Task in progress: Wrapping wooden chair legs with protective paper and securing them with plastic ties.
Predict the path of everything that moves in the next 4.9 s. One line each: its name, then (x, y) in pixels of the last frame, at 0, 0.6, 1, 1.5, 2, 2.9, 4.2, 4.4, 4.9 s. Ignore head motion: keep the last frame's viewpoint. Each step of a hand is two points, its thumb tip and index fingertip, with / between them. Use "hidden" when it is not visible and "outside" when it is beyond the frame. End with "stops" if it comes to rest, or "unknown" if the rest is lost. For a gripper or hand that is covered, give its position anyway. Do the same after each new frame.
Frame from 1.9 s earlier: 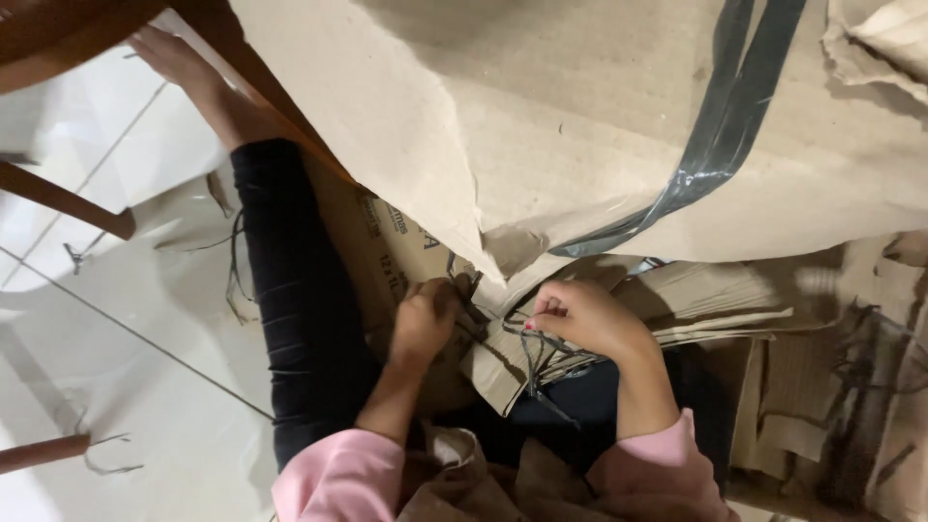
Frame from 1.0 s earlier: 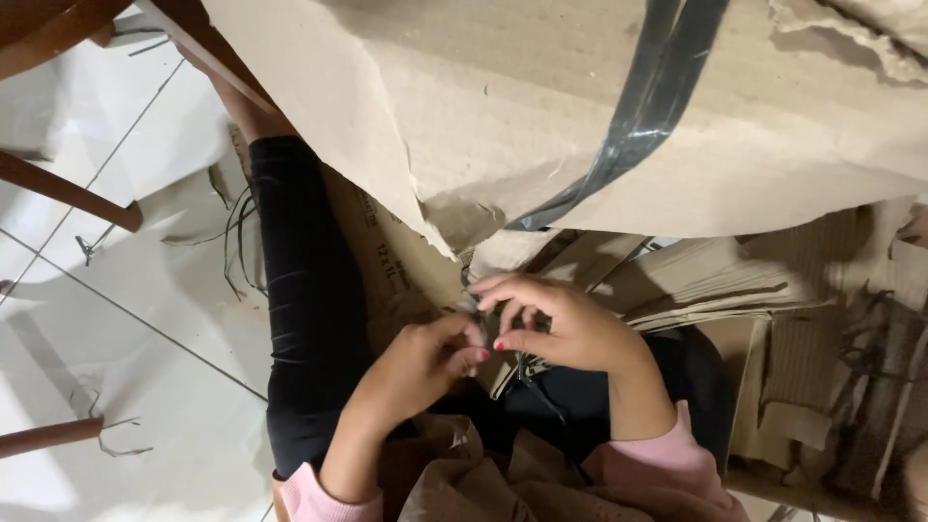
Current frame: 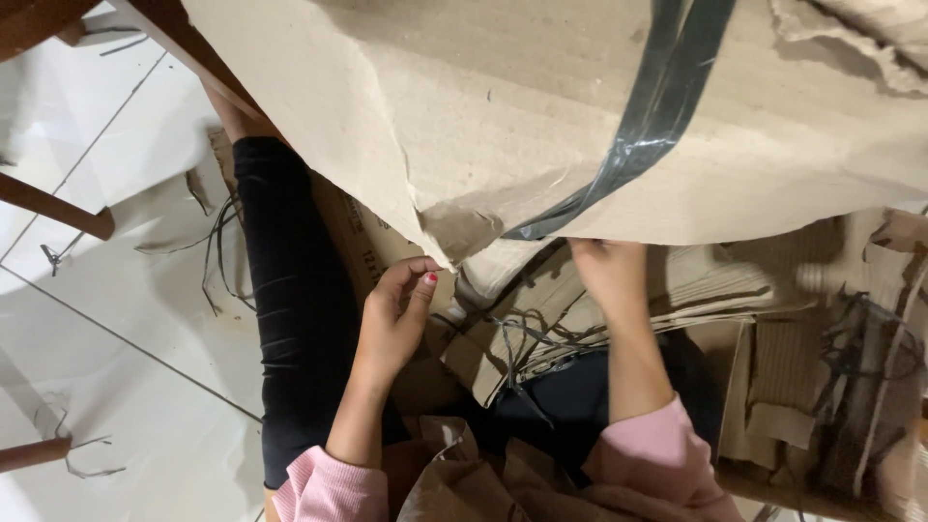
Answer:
gray plastic tie: (528, 264) (535, 222) (369, 216) (510, 248) (525, 254) stops
left hand: (433, 278)/(440, 270) (465, 235)/(461, 241) (448, 209)/(448, 199) (506, 232)/(518, 229) (506, 257)/(525, 244) (520, 258)/(527, 242) (511, 253)/(531, 244) (508, 254)/(520, 244) (524, 278)/(529, 281)
right hand: (574, 229)/(581, 219) (556, 203)/(556, 181) (561, 208)/(557, 186) (541, 245)/(523, 248) (503, 329)/(478, 327) (539, 224)/(551, 197) (523, 260)/(557, 234) (552, 245)/(559, 260) (535, 236)/(540, 245)

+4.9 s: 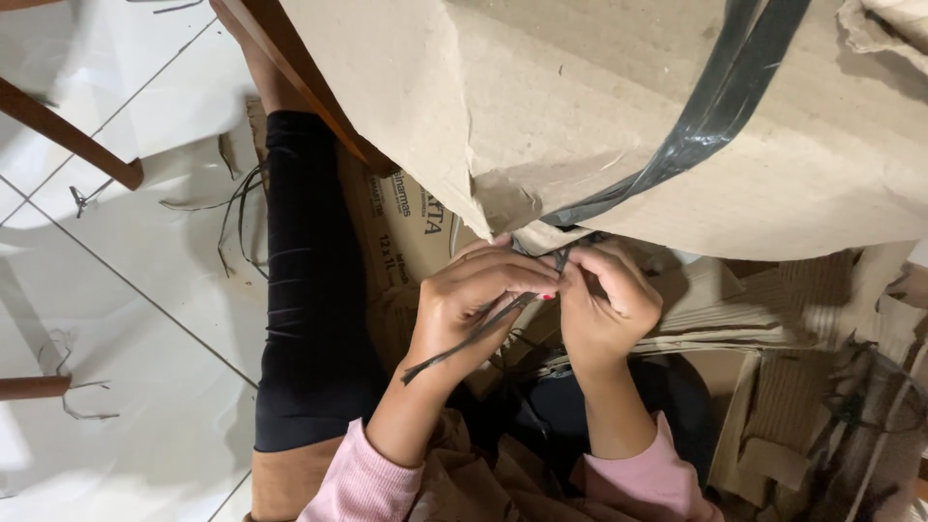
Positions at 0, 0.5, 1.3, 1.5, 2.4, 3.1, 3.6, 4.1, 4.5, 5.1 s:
gray plastic tie: (557, 261) (555, 259) (537, 255) (553, 246) (546, 233) (535, 237) (557, 254) (553, 269) (549, 249) (546, 243)
left hand: (551, 287)/(556, 290) (544, 271)/(547, 278) (519, 251)/(517, 257) (507, 243)/(510, 256) (524, 245)/(503, 236) (530, 238)/(507, 233) (561, 258)/(552, 248) (544, 262)/(550, 277) (545, 259)/(532, 260) (534, 260)/(503, 233)
right hand: (562, 249)/(566, 259) (547, 268)/(557, 261) (611, 264)/(583, 284) (651, 232)/(612, 270) (582, 267)/(580, 259) (565, 271)/(568, 269) (579, 300)/(568, 297) (535, 297)/(542, 291) (550, 259)/(554, 263) (558, 251)/(545, 250)

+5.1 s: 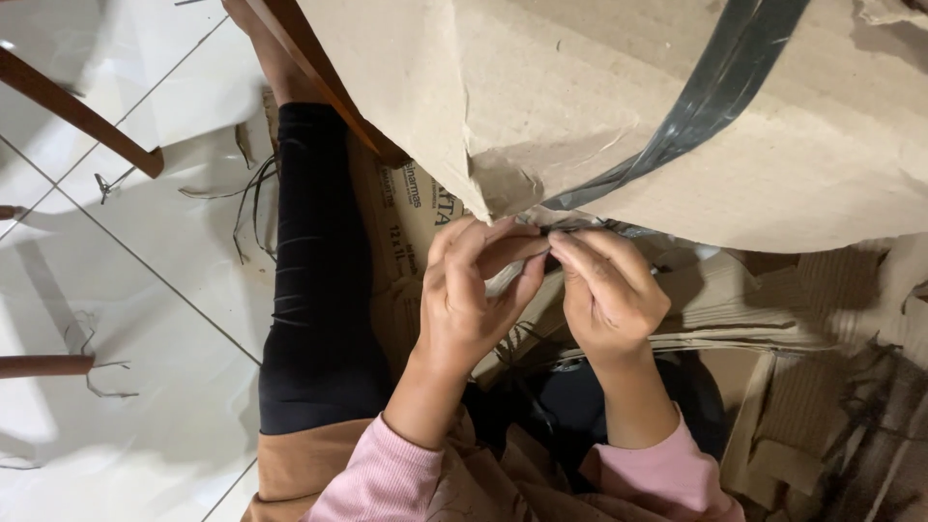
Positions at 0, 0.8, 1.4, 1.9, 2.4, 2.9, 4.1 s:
gray plastic tie: hidden hidden hidden (492, 329) (468, 333) (521, 309) (481, 231)
left hand: (536, 248)/(503, 219) (545, 257)/(483, 198) (492, 226)/(457, 211) (458, 366)/(453, 335) (466, 344)/(473, 310) (487, 331)/(491, 334) (480, 241)/(475, 218)
right hand: (562, 238)/(548, 238) (551, 249)/(553, 249) (575, 243)/(609, 208) (524, 314)/(514, 309) (473, 344)/(477, 345) (574, 268)/(561, 282) (554, 234)/(548, 219)

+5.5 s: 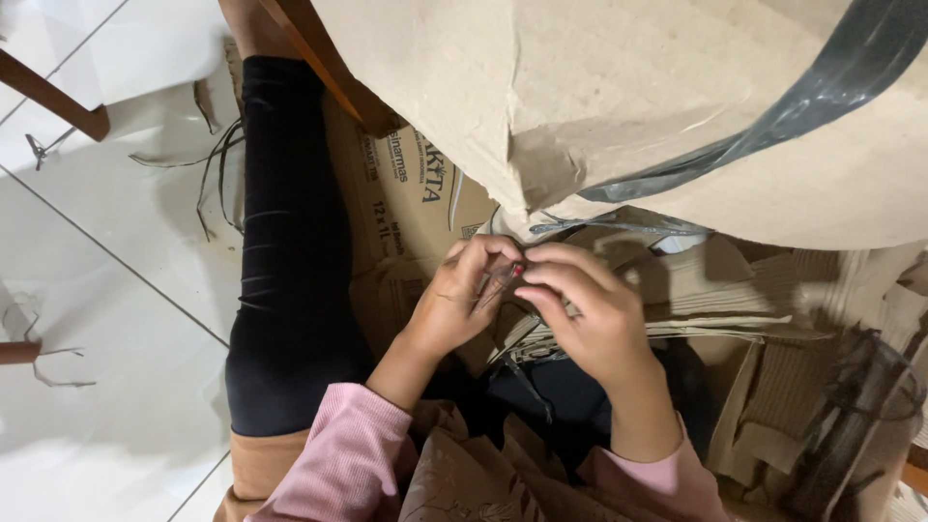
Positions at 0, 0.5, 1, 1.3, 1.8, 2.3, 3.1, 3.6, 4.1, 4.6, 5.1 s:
gray plastic tie: (510, 264) (501, 244) (500, 245) (505, 251) (499, 242) (506, 241) (526, 210) (540, 224) (546, 235) (540, 241) (536, 236)
left hand: (519, 273)/(517, 254) (501, 237)/(489, 233) (464, 238)/(468, 245) (516, 271)/(523, 270) (449, 247)/(471, 252) (437, 219)/(434, 226) (477, 209)/(473, 216) (533, 227)/(541, 222) (549, 232)/(549, 221) (547, 240)/(541, 228) (539, 245)/(533, 235)
right hand: (518, 282)/(520, 275) (524, 261)/(500, 266) (525, 268)/(520, 271) (525, 272)/(522, 269) (531, 283)/(534, 293) (560, 256)/(562, 264) (552, 201)/(558, 213) (559, 229)/(572, 234) (542, 279)/(565, 275) (559, 246)/(561, 245) (547, 236)/(544, 235)

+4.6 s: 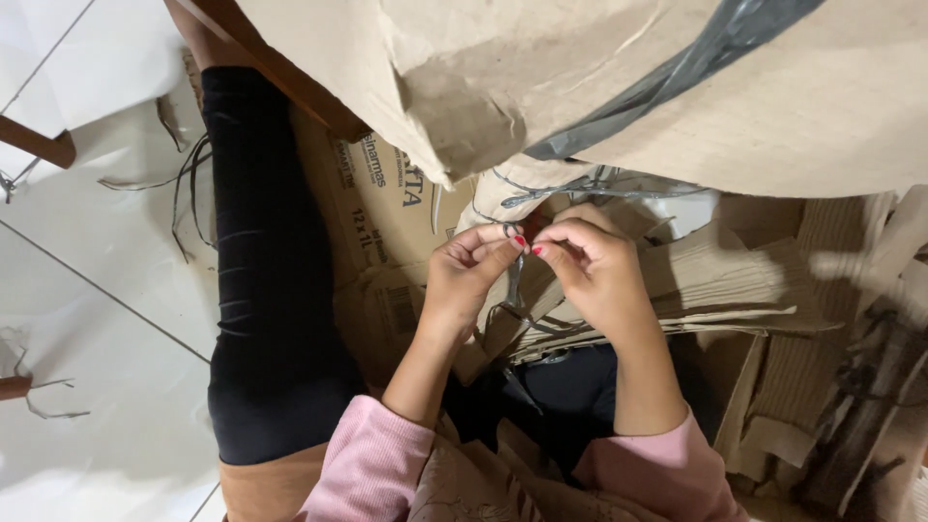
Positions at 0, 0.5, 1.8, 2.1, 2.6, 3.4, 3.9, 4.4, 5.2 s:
gray plastic tie: (519, 239) (514, 234) (511, 242) (514, 243) (512, 234) (509, 227) (521, 215) stops
gray plastic tie: hidden hidden hidden hidden hidden hidden (505, 313) (487, 303) (571, 272)
left hand: (522, 239)/(516, 227) (513, 245)/(507, 235) (512, 255)/(478, 229) (481, 281)/(474, 231) (510, 255)/(502, 238) (473, 233)/(478, 235) (440, 254)/(434, 227) (483, 320)/(475, 301) (480, 284)/(483, 292)
right hand: (533, 245)/(536, 244) (520, 236)/(517, 236) (512, 246)/(502, 236) (519, 254)/(509, 239) (520, 233)/(511, 236) (535, 216)/(540, 209) (546, 266)/(545, 267) (494, 306)/(495, 307) (577, 238)/(570, 233)

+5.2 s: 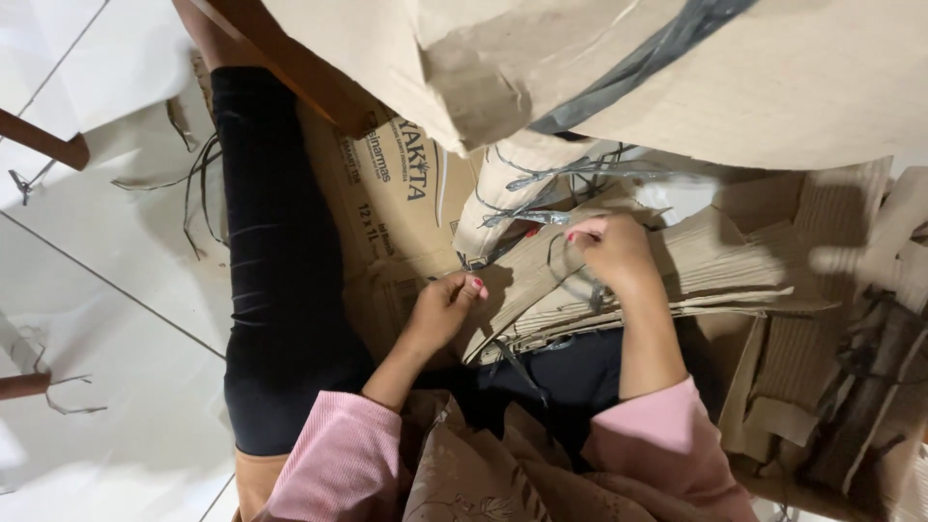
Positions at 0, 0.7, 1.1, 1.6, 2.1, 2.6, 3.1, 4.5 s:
gray plastic tie: (568, 273) (586, 240) (556, 252) (462, 240) (504, 258) (498, 272) (494, 274) (488, 267)
left hand: (479, 285)/(482, 293) (489, 282)/(496, 270) (445, 224)/(416, 171) (457, 244)/(454, 243) (492, 251)/(491, 250) (495, 259)/(493, 252) (495, 264)/(495, 258) (486, 278)/(489, 280)
right hand: (574, 240)/(568, 235) (575, 187)/(581, 174) (548, 210)/(558, 185) (527, 216)/(536, 214) (519, 280)/(512, 281) (508, 276)/(512, 269) (505, 264)/(501, 257) (497, 280)/(496, 271)

